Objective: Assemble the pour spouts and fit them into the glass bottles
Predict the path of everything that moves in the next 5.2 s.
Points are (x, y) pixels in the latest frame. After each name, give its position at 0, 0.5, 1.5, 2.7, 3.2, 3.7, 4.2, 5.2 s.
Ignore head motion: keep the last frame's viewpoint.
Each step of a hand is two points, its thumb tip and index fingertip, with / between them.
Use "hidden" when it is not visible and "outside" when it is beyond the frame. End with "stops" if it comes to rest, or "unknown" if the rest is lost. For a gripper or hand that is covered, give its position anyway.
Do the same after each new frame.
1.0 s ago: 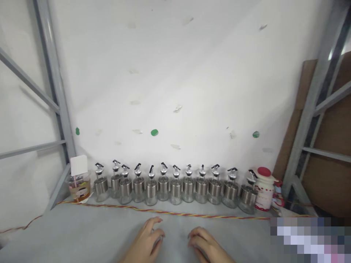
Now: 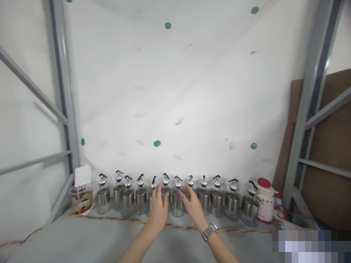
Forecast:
black and silver pour spout: (154, 183) (154, 183) (154, 183) (154, 183) (152, 183) (153, 182) (151, 180) (159, 209)
black and silver pour spout: (166, 179) (166, 180) (166, 178) (157, 220) stops
black and silver pour spout: (178, 182) (178, 183) (178, 182) (179, 179) (177, 180) (180, 178) (172, 232) (171, 234)
left hand: (165, 194)/(163, 184) (169, 183)/(166, 181) (168, 182)/(165, 179) (166, 249)/(164, 224) (154, 184)/(152, 181) (157, 183)/(154, 180) (156, 182)/(153, 179) (168, 247)/(170, 226)
right hand: (182, 192)/(184, 184) (178, 183)/(176, 182) (176, 183)/(179, 181) (175, 180)/(177, 180) (175, 181)/(175, 183) (176, 179)/(179, 174) (176, 215)/(178, 200) (191, 186)/(193, 184)

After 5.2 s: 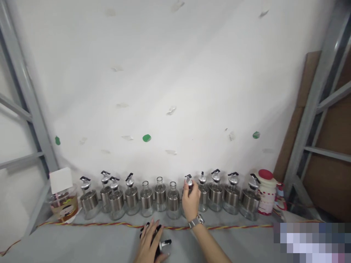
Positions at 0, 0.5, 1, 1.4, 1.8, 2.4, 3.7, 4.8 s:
black and silver pour spout: (114, 183) (114, 183) (114, 183) (114, 183) (114, 183) (114, 183) (116, 182) (122, 178)
black and silver pour spout: (151, 211) (157, 233) stops
black and silver pour spout: (163, 245) (169, 250) stops
black and silver pour spout: (189, 180) (189, 177) (188, 176) (196, 176) (187, 234) (180, 240) stops
left hand: (163, 251)/(164, 228) (133, 194)/(125, 184) (133, 182)/(131, 180) (136, 181)/(131, 179) (136, 180)/(135, 179) (137, 180)/(135, 173) (120, 181)/(115, 180) (126, 179)/(121, 176)
right hand: (186, 183)/(189, 181) (187, 181)/(189, 180) (188, 179)/(187, 181) (192, 180)/(197, 173) (191, 240)/(184, 223) (183, 238)/(179, 216) (202, 185)/(202, 182) (200, 183)/(206, 180)

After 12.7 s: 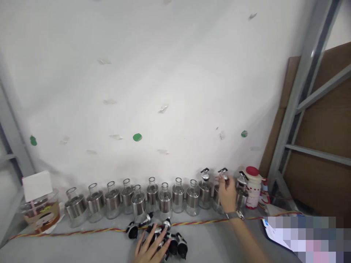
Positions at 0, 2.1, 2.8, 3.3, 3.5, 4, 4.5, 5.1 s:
black and silver pour spout: (205, 175) (205, 175) (205, 175) (205, 175) (205, 175) (205, 177) (209, 176) (185, 221)
left hand: (166, 258)/(172, 240) outside/(170, 241) (166, 262)/(171, 241) (165, 261)/(170, 241) (165, 261)/(170, 242) (168, 262)/(171, 241) outside/(171, 241) (160, 258)/(163, 232)
right hand: (221, 177)/(222, 175) (238, 179)/(242, 178) (232, 176)/(238, 173) (197, 207)/(197, 192) (204, 184)/(209, 176) (201, 179)/(207, 177) (206, 179)/(207, 181) (190, 228)/(191, 207)

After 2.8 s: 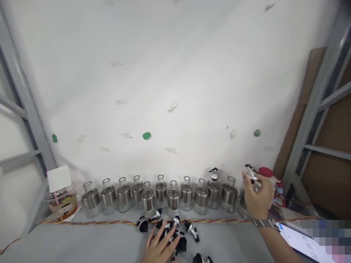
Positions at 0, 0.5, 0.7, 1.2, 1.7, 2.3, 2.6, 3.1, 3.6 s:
black and silver pour spout: (214, 174) (214, 174) (214, 174) (214, 177) (219, 176) (195, 219) hidden hidden hidden
left hand: (177, 256)/(181, 237) (175, 255)/(180, 237) (176, 255)/(180, 237) (179, 257)/(181, 237) (179, 259)/(181, 237) (171, 252)/(173, 228) (162, 246)/(162, 220) outside/(163, 224) (165, 258)/(172, 223)
right hand: (244, 176)/(251, 173) (207, 206)/(207, 191) (214, 183)/(219, 176) (211, 178)/(217, 177) (216, 179)/(217, 180) (201, 226)/(200, 205) outside/(194, 231) (192, 246)/(191, 220) (203, 248)/(194, 235)

